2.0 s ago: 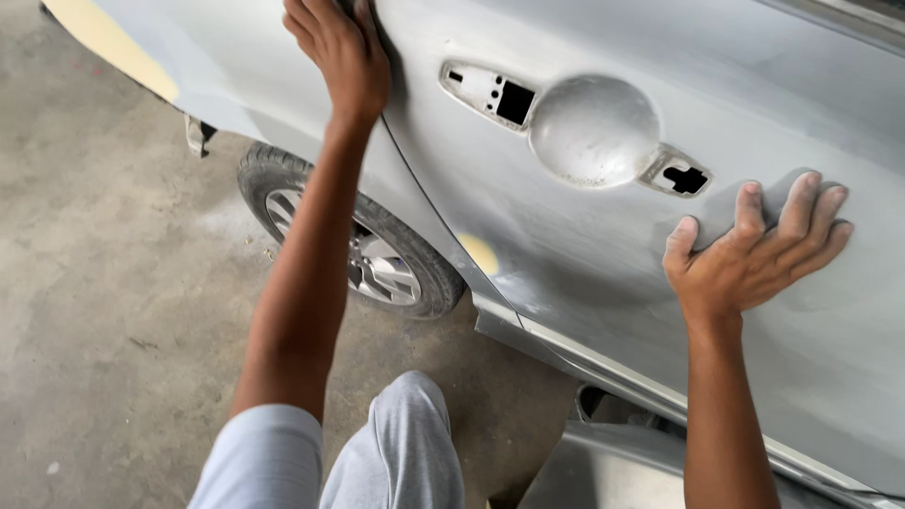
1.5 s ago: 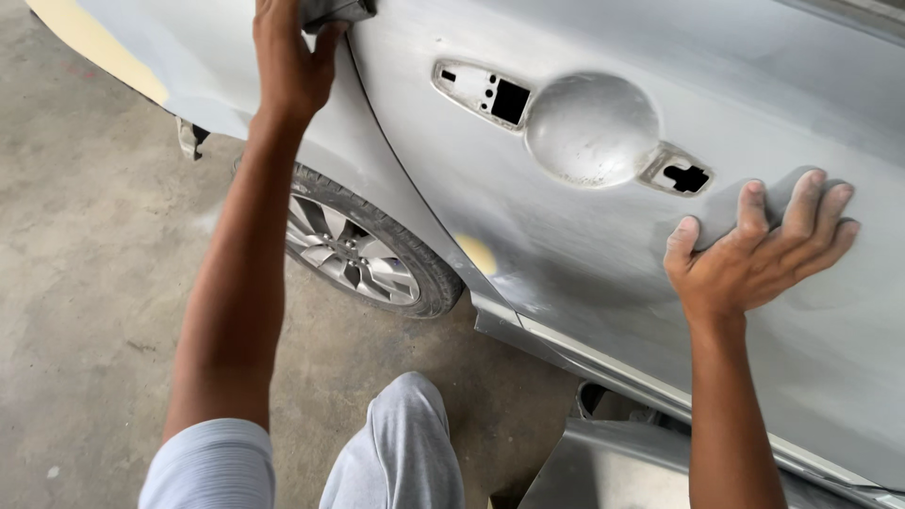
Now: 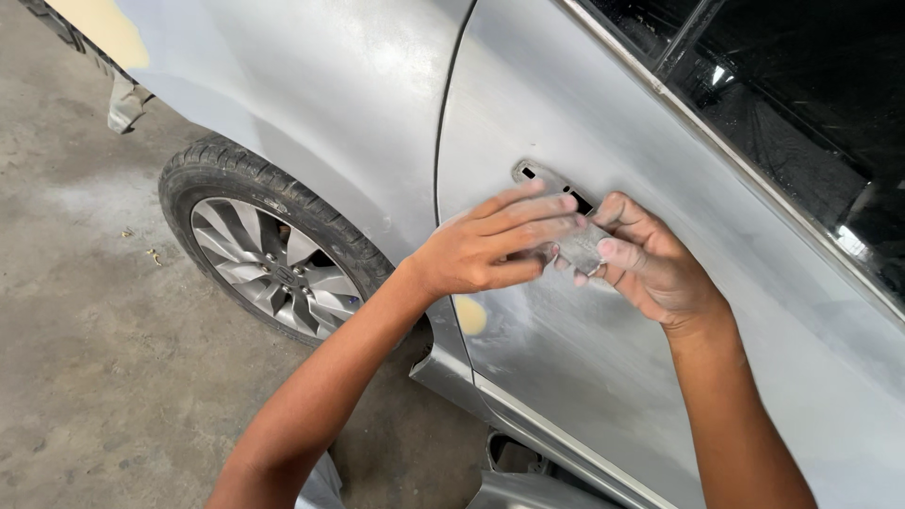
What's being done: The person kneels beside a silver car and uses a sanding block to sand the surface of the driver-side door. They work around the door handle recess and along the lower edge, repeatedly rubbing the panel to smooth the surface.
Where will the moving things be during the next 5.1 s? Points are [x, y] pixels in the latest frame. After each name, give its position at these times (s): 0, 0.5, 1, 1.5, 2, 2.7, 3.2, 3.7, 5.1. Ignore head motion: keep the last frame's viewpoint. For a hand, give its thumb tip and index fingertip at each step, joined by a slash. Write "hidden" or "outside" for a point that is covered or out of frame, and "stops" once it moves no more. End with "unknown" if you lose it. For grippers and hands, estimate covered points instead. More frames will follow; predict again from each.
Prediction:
grey sanding block: [581, 245] [593, 185] [609, 189] [644, 186] [657, 201] [562, 161] [566, 161] [557, 156] [651, 215]
left hand: [545, 257]/[527, 258] [465, 395]/[480, 388] [462, 387]/[471, 379] [463, 385]/[467, 379] [451, 391]/[456, 383] [456, 394]/[457, 388] [455, 393]/[456, 387] [449, 384]/[449, 379] [397, 290]/[431, 288]
right hand: [605, 238]/[597, 229] [605, 215]/[608, 198] [630, 214]/[584, 195] [616, 210]/[616, 183] [640, 203]/[618, 192] [585, 178]/[548, 180] [600, 179]/[561, 186] [575, 166]/[533, 172] [650, 212]/[621, 216]

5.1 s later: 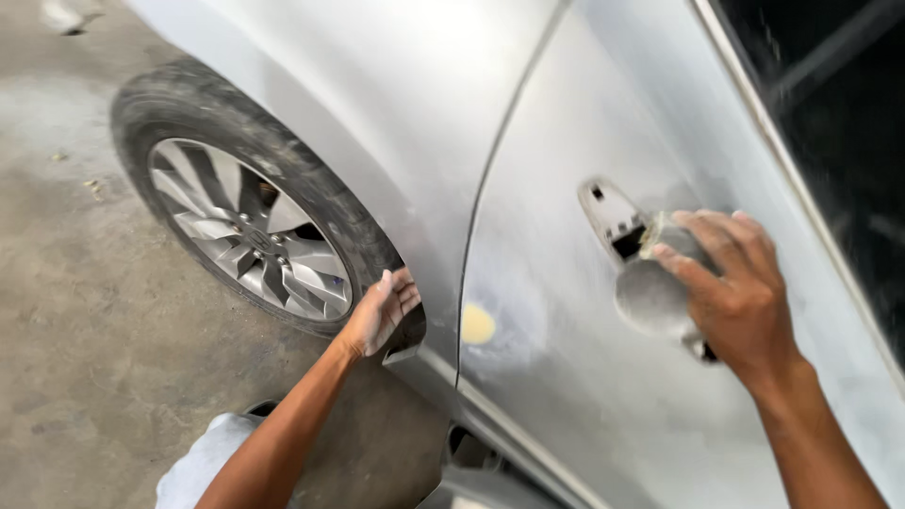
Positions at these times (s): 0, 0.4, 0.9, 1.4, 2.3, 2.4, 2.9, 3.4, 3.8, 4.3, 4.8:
grey sanding block: [679, 240] [659, 195] [641, 197] [620, 169] [568, 54] [641, 145] [630, 133] [625, 120] [559, 50] [570, 32] [562, 26]
left hand: [381, 268]/[417, 269] [383, 265]/[420, 272] [396, 270]/[414, 276] [401, 271]/[417, 276] [412, 273]/[420, 286] [415, 275]/[424, 286] [414, 276]/[426, 286] stops
right hand: [677, 237]/[647, 236] [671, 202]/[630, 198] [648, 208]/[611, 207] [644, 193]/[603, 183] [616, 111]/[607, 107] [645, 173]/[630, 170] [638, 164]/[620, 161] [637, 151]/[617, 149] [610, 112]/[591, 108] [596, 70]/[579, 62] [587, 43]/[578, 31]

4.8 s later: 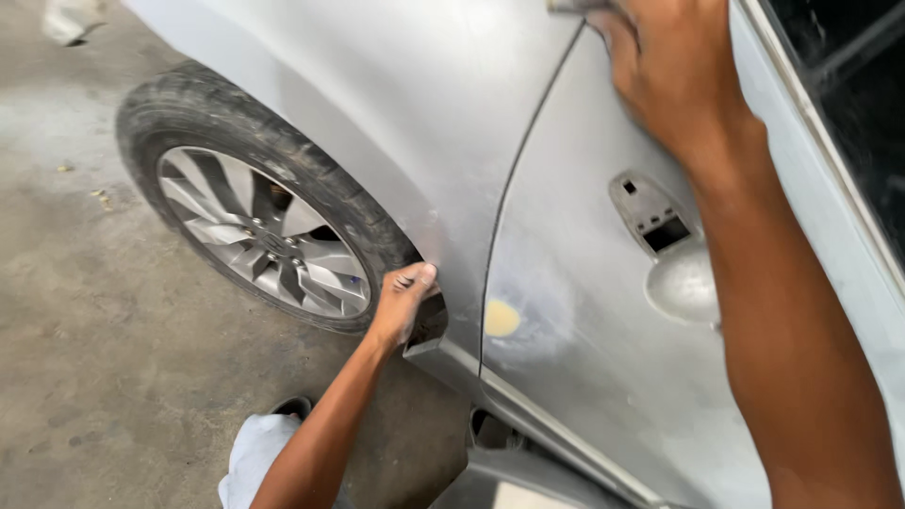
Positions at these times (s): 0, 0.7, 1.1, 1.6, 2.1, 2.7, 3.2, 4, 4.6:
grey sanding block: [577, 6] [698, 221] [607, 73] [589, 55] [622, 55] [673, 133] [668, 112] [591, 39] hidden
right hand: [604, 22]/[594, 11] [705, 210]/[665, 202] [647, 119]/[624, 116] [615, 82]/[599, 76] [642, 67]/[624, 53] [695, 164]/[667, 159] [685, 153]/[667, 147] [652, 104]/[624, 98] [617, 94]/[592, 89]

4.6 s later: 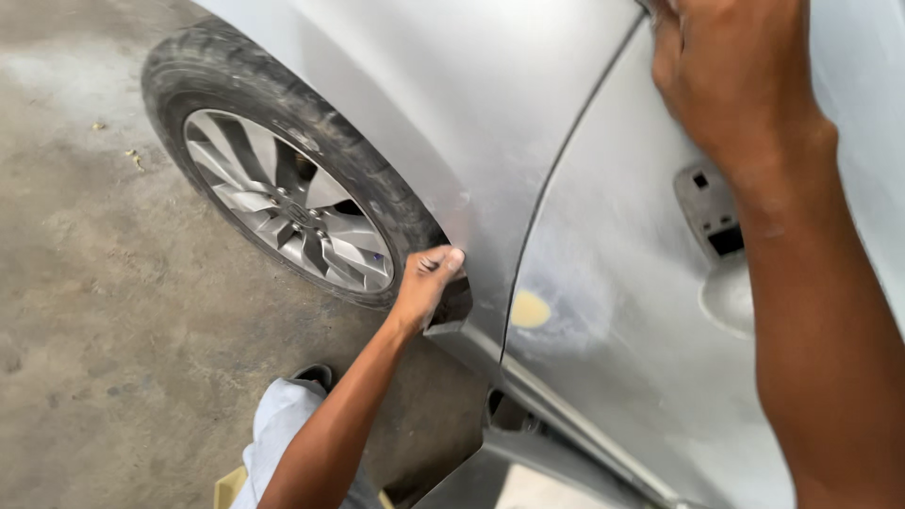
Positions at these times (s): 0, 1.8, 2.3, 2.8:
right hand: [683, 64]/[654, 57] [703, 99]/[685, 102] [732, 92]/[724, 94] unknown

